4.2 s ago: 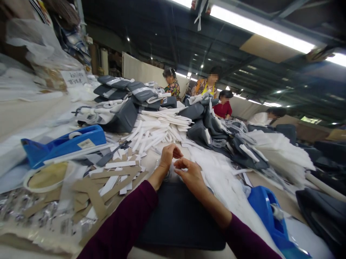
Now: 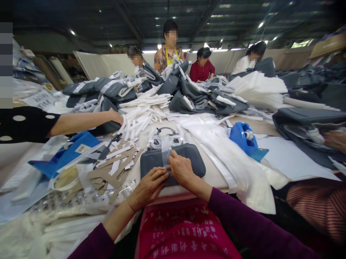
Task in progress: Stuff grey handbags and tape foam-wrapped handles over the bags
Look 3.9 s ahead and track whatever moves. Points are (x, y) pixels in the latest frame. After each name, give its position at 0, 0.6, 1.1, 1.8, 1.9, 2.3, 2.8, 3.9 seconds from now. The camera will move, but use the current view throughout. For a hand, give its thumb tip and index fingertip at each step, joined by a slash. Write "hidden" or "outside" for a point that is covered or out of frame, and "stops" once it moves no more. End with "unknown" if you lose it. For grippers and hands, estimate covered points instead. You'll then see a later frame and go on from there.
translucent wrapping band: (167, 157) (169, 163) (169, 160) (169, 158) (168, 159) (169, 162) (170, 173) (171, 172)
piece of clear tape: hidden hidden (257, 138) (268, 156) (268, 157) (245, 151) (160, 151) (153, 142)
right hand: (169, 164)/(171, 165) (189, 150)/(188, 150) (255, 133)/(258, 138) (269, 158)/(266, 159) (272, 160)/(270, 162) (253, 163)/(250, 169) (165, 164)/(166, 168) (156, 161)/(157, 163)

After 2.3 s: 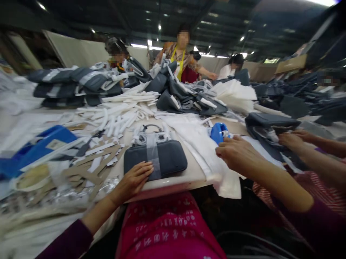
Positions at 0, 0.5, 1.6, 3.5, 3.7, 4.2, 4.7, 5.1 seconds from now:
translucent wrapping band: (153, 158) (153, 170) (155, 168) (151, 158) (151, 159) (152, 162) stops
piece of clear tape: (217, 147) (143, 148) (138, 140) hidden hidden hidden hidden hidden
left hand: (145, 178)/(155, 172) (144, 180)/(153, 173) (145, 179)/(156, 170) (144, 172)/(154, 167) (142, 175)/(153, 165) (145, 144)/(145, 142) (141, 140)/(146, 135) (152, 143)/(153, 141)
right hand: (222, 158)/(220, 162) (148, 161)/(149, 164) (139, 158)/(141, 160) (169, 128)/(163, 128) (169, 126)/(162, 124) (146, 144)/(149, 145) (149, 143)/(149, 146) (163, 137)/(154, 136)

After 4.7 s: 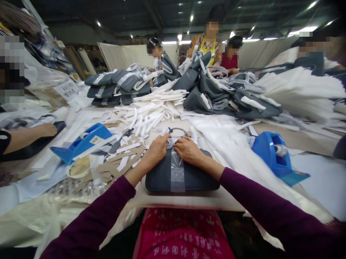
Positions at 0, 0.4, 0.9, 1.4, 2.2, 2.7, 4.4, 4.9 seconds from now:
grey handbag: (182, 170) (182, 170) (182, 170) (181, 170) (184, 171) (204, 176) (185, 168) (181, 164)
translucent wrapping band: (177, 171) (177, 171) (177, 171) (177, 171) (178, 171) (194, 175) hidden hidden
left hand: (166, 144)/(172, 139) (179, 148)/(179, 146) (181, 151)/(179, 148) (187, 143)/(188, 133) (208, 141)/(205, 143) (215, 146)/(219, 146) (202, 171)/(199, 166) unknown
right hand: (174, 148)/(174, 150) (191, 142)/(181, 141) (188, 139)/(179, 138) (207, 159)/(204, 153) (202, 167)/(209, 159) (237, 181)/(231, 171) unknown

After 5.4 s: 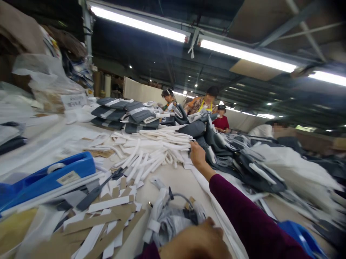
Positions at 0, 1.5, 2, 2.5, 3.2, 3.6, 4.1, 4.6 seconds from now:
grey handbag: (181, 248) outside outside outside outside outside outside outside
white foam strip: (191, 150) outside outside outside outside outside outside outside
left hand: outside/(223, 258) outside outside outside/(249, 257) outside outside outside outside
right hand: (195, 150)/(188, 143) outside/(264, 243) outside/(230, 251) (228, 255)/(222, 232) outside outside outside outside

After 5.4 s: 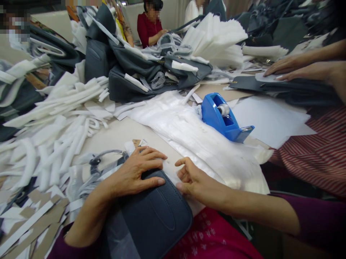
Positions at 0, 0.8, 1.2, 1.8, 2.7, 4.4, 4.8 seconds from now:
grey handbag: (149, 217) (135, 232) (138, 243) outside outside (117, 189) (119, 190)
translucent wrapping band: (119, 235) (115, 253) (124, 258) outside hidden hidden hidden
white foam strip: (172, 173) (169, 183) hidden hidden hidden hidden hidden
left hand: (165, 182)/(161, 176) (166, 184)/(166, 178) (159, 179)/(160, 179) outside outside (41, 144)/(22, 138) (6, 130)/(15, 123)
right hand: (179, 187)/(174, 167) (176, 186)/(170, 184) unknown

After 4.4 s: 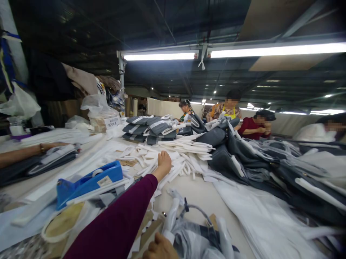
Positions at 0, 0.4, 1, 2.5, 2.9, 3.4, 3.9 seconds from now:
grey handbag: (187, 253) (189, 258) outside outside outside outside outside
white foam strip: hidden (169, 147) outside outside outside outside outside
left hand: (172, 163)/(169, 155) (172, 150)/(174, 148) outside outside outside outside outside
right hand: (134, 258)/outside outside outside outside outside outside outside

